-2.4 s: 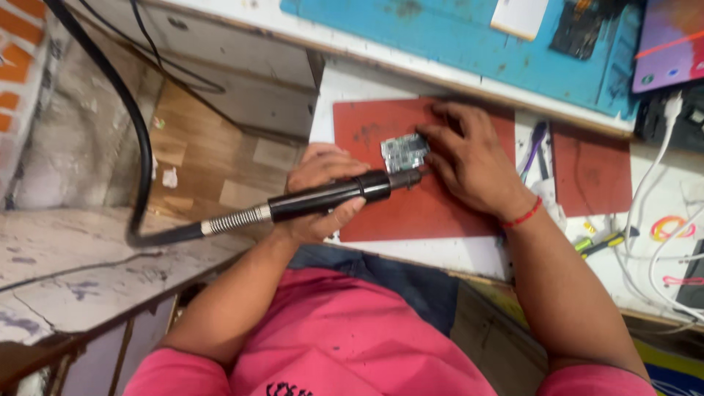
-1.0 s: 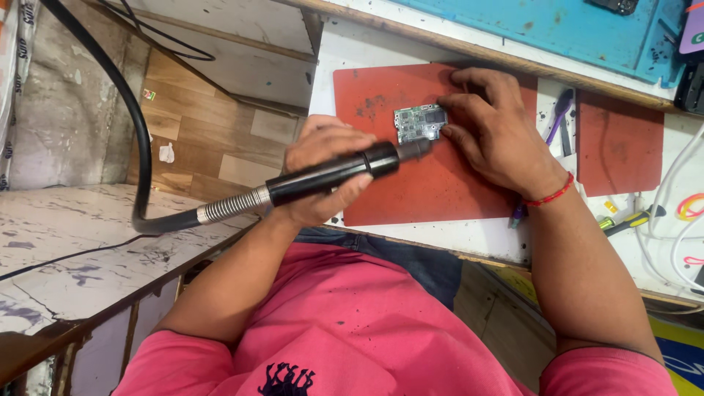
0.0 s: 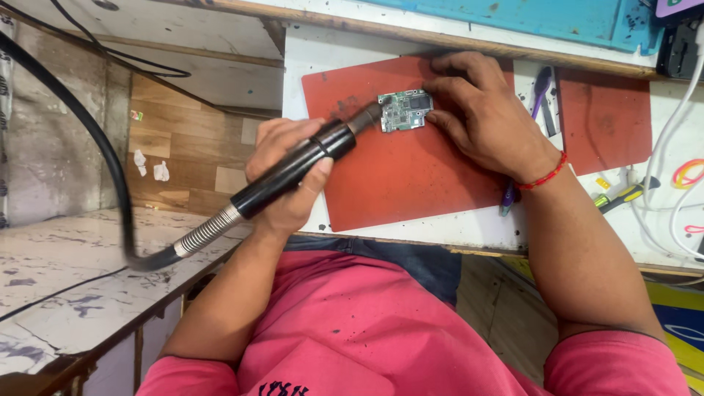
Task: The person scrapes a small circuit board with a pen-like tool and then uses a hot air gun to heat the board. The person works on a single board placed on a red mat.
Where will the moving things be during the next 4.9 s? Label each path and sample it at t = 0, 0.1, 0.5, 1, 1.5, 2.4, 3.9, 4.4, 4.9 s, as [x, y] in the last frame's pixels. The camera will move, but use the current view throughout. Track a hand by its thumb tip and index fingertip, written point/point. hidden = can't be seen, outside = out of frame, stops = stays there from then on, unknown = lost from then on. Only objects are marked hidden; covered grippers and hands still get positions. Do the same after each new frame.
black hot air gun: [295, 168] [303, 185] [299, 160] [310, 168] [312, 166] [303, 162] [293, 168] [299, 176] [301, 178]
left hand: [334, 170]/[321, 135] [337, 175]/[326, 140] [342, 166]/[330, 131] [348, 167]/[339, 129] [350, 163]/[339, 127] [345, 162]/[335, 127] [337, 164]/[326, 127] [332, 166]/[320, 131] [332, 170]/[323, 137]

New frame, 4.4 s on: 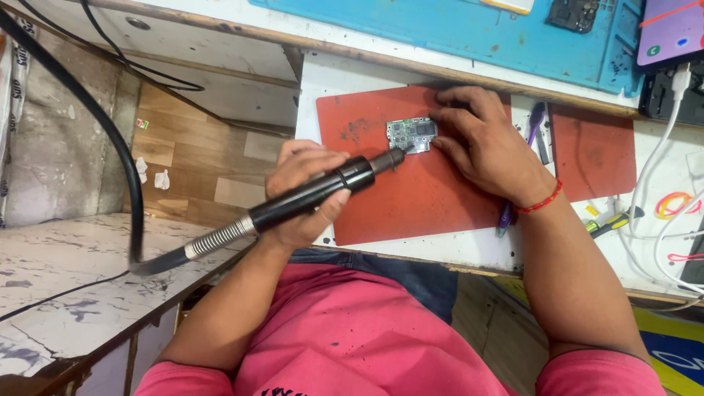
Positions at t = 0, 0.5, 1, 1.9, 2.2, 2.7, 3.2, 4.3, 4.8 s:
black hot air gun: [312, 194] [313, 195] [319, 198] [322, 189] [335, 201] [207, 66] outside hidden hidden
purple toothbrush: [529, 144] [529, 144] [529, 144] [529, 144] [529, 144] [529, 144] [529, 144] [489, 185] [444, 171]
small circuit board: [411, 135] [410, 137] [406, 149] [400, 139] [395, 148] [386, 158] [386, 158] [410, 149] [413, 147]
left hand: [344, 185]/[335, 153] [344, 189]/[337, 158] [353, 188]/[346, 157] [356, 188]/[350, 153] [376, 206]/[369, 167] [168, 97]/[184, 69] outside [403, 173]/[394, 135] [398, 173]/[392, 135]
right hand: [438, 142]/[433, 112] [435, 145]/[431, 114] [432, 150]/[427, 122] [430, 153]/[422, 122] [404, 198]/[407, 128] [431, 146]/[479, 79] [426, 161]/[453, 100] [490, 215]/[493, 182] [459, 213]/[445, 166]

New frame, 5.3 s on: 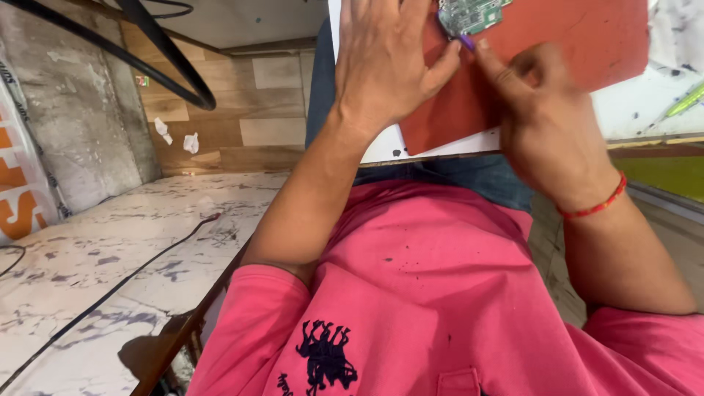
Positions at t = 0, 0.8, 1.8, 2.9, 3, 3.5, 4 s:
purple toothbrush: [473, 47] [498, 43] [457, 61] [470, 62] [494, 38] [498, 28] [508, 31]
small circuit board: [471, 13] [459, 43] [458, 28] [460, 28] [467, 14] [461, 33] [463, 36]
left hand: [456, 43]/outside [446, 70]/[419, 24] [445, 62]/[421, 19] [446, 62]/[422, 23] stops
right hand: [515, 96]/[473, 48] [520, 88]/[502, 41] [509, 80]/[478, 34] [512, 92]/[479, 43] [517, 82]/[490, 32] [514, 73]/[495, 19] [523, 84]/[491, 31]

